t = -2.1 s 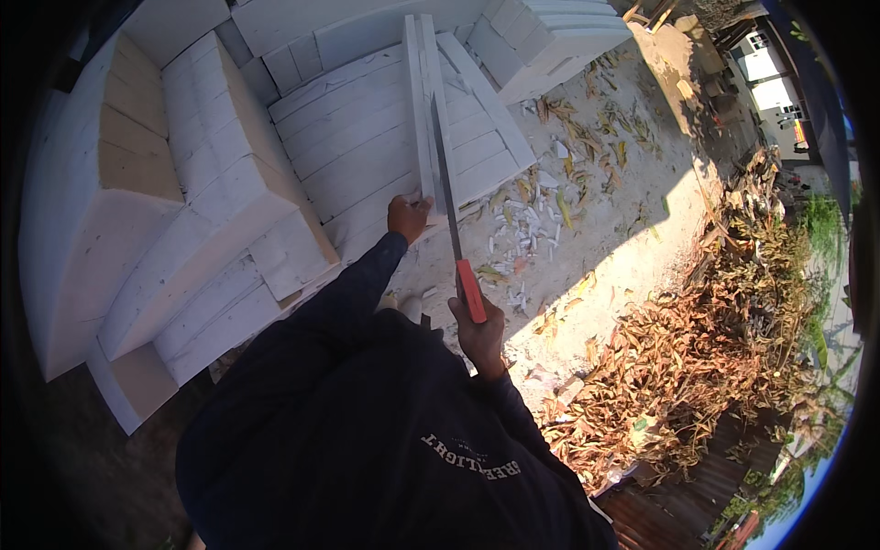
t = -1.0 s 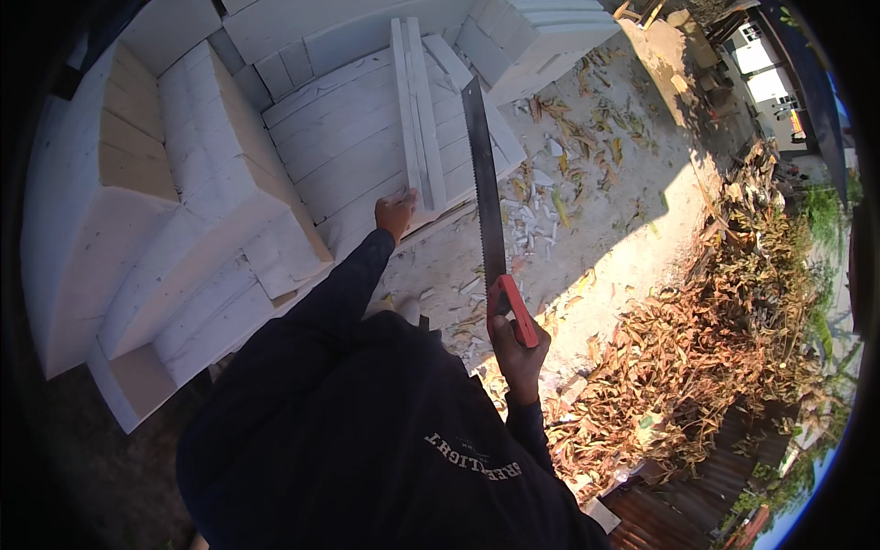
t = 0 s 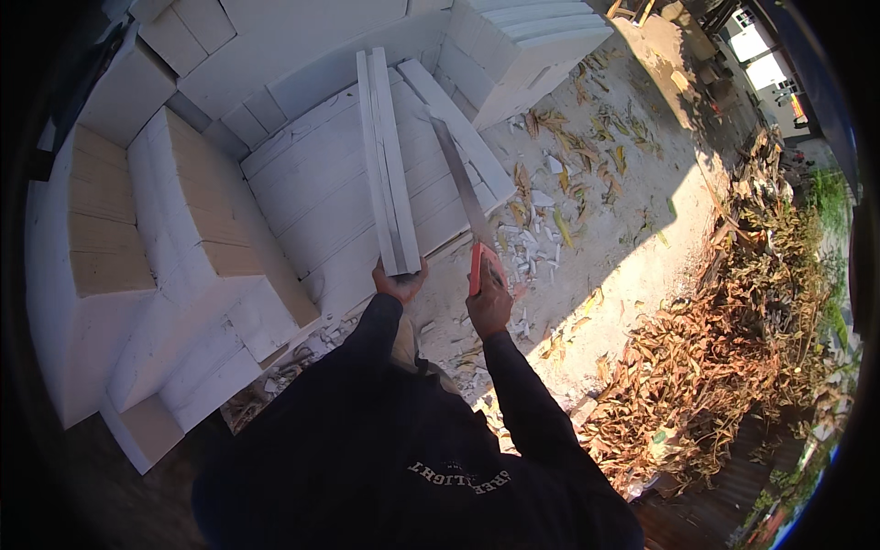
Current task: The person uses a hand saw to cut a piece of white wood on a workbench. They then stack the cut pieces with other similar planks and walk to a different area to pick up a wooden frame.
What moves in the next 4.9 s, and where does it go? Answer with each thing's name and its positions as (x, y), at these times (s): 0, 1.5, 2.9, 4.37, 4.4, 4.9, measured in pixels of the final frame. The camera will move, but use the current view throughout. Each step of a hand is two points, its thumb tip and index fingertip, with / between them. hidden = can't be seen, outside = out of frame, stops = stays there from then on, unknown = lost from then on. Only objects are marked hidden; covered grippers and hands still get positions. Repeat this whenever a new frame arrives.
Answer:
hand saw with red handle: (469, 203) (436, 214) stops
long white grooved block: (386, 162) (370, 167) (407, 117) (381, 161) (381, 161) (391, 156)
left hand: (385, 252)/(399, 244) (313, 219)/(311, 240) (379, 165)/(311, 136) (323, 212)/(317, 232) (325, 211)/(318, 232) (333, 214)/(330, 227)
right hand: (474, 282)/(485, 252) (390, 171)/(406, 171) (442, 173)/(426, 183) (420, 203)/(420, 197) (425, 201)/(425, 195) (425, 122)/(423, 142)

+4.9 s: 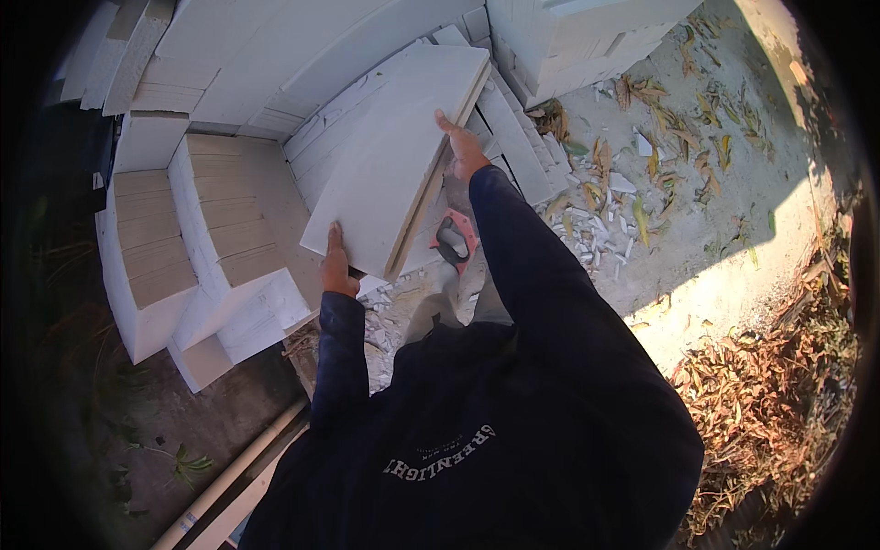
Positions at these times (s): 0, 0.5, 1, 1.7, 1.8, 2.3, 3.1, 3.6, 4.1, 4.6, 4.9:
long white grooved block: (399, 157) (390, 172) (392, 170) (396, 219) (424, 207) (645, 98) outside outside outside outside outside
left hand: (333, 225)/(341, 227) (358, 246)/(380, 239) (372, 245)/(393, 239) (352, 292)/(374, 285) (365, 284)/(387, 277) (545, 225)/(562, 217) (597, 57)/(615, 48) outside (535, 12)/outside (517, 8)/(544, 0) (521, 18)/(551, 33)
right hand: (434, 117)/(448, 130) (387, 128)/(424, 123) (388, 127)/(435, 117) (438, 198)/(477, 192) (467, 191)/(506, 182) (644, 82)/(668, 77) outside outside outside outside (662, 5)/(663, 9)

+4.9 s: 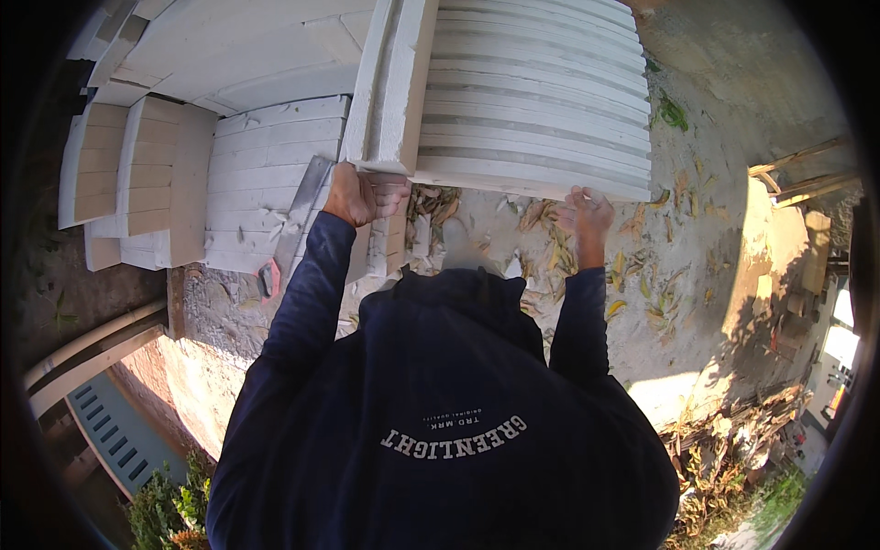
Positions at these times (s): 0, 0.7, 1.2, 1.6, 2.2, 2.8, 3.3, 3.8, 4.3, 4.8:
long white grooved block: (392, 76) (409, 106) (406, 84) (403, 92) (402, 100) (404, 85) stops
left hand: (367, 153)/(396, 172) (413, 161)/(408, 139) (407, 157)/(396, 148) (410, 159)/(401, 144) (414, 157)/(402, 142) (362, 228)/(353, 201) (278, 327)/(267, 319) (301, 324)/(294, 314) (317, 351)/(312, 349) (313, 365)/(314, 369)
right hand: (573, 188)/(581, 190) (488, 359)/(494, 358) (469, 374)/(470, 375) (492, 365)/(492, 364) (479, 368)/(480, 369) (479, 321)/(487, 312) (460, 273)/(480, 246) (472, 247)/(499, 222) (475, 341)/(473, 342) (461, 383)/(460, 384)

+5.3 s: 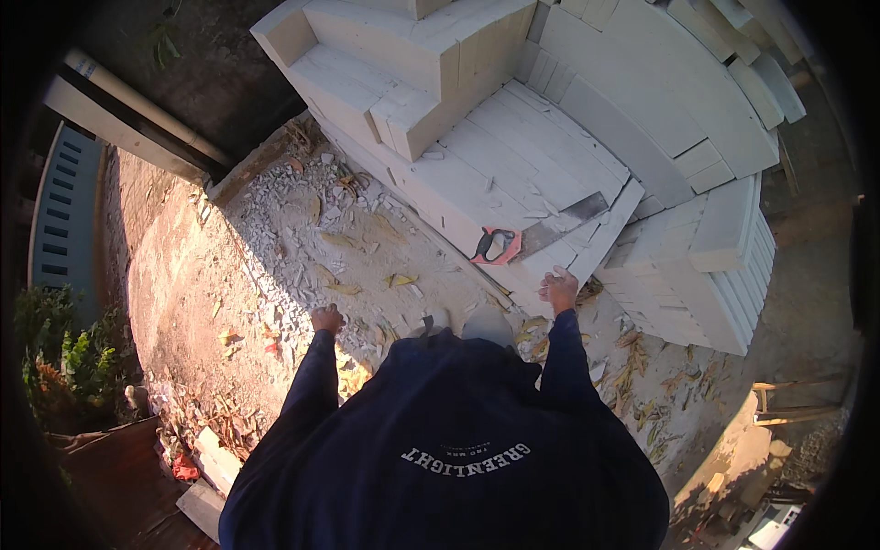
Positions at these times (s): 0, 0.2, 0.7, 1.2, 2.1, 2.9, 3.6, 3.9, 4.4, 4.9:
plain white block with cracked end: (392, 7) (392, 7) (392, 7) (392, 7) (410, 3) outside outside outside outside outside
left hand: (343, 309)/(340, 311) (337, 327)/(343, 331) (314, 258)/(316, 265) (272, 70)/(270, 71) outside outside outside outside outside outside
right hand: (546, 274)/(552, 266) (518, 269)/(519, 263) (530, 148)/(541, 150) (454, 37)/(476, 35) outside outside outside outside outside outside

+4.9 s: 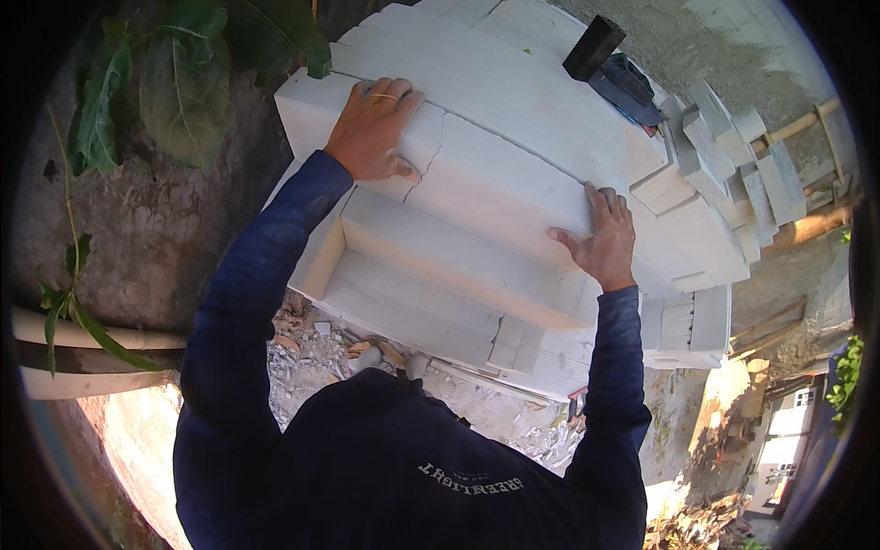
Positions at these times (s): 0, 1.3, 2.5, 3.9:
plain white block with cracked end: (495, 186) (501, 190) (500, 192) (508, 202)
right hand: (555, 230)/(593, 186) (552, 233)/(591, 188) (549, 232)/(587, 189) (566, 254)/(592, 200)

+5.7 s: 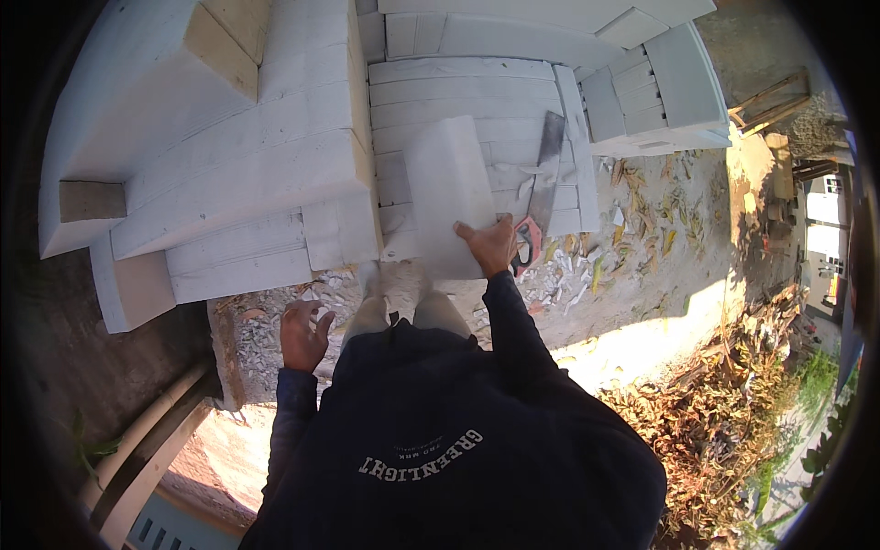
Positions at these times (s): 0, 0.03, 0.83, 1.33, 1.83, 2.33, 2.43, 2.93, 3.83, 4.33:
hand saw with red handle: (542, 192) (542, 192) (542, 192) (532, 188) (563, 206) (528, 216) (528, 215) (514, 221) stops
plain white block with cracked end: (451, 192) (452, 193) (512, 175) (499, 179) stops
left hand: (329, 315)/(318, 307) (327, 313)/(316, 305) (435, 258)/(431, 247) (498, 185)/(484, 183) (495, 182)/(491, 181) (490, 182)/(484, 178) (490, 182)/(483, 178) (494, 180)/(484, 175) (509, 185)/(491, 176) (511, 186)/(497, 178)
right hand: (461, 227)/(499, 220) (463, 226)/(501, 220) (496, 201)/(527, 208) (504, 265)/(511, 252) (552, 258)/(565, 257) (519, 293)/(534, 271) (519, 290)/(534, 268) (507, 296)/(525, 272) stops

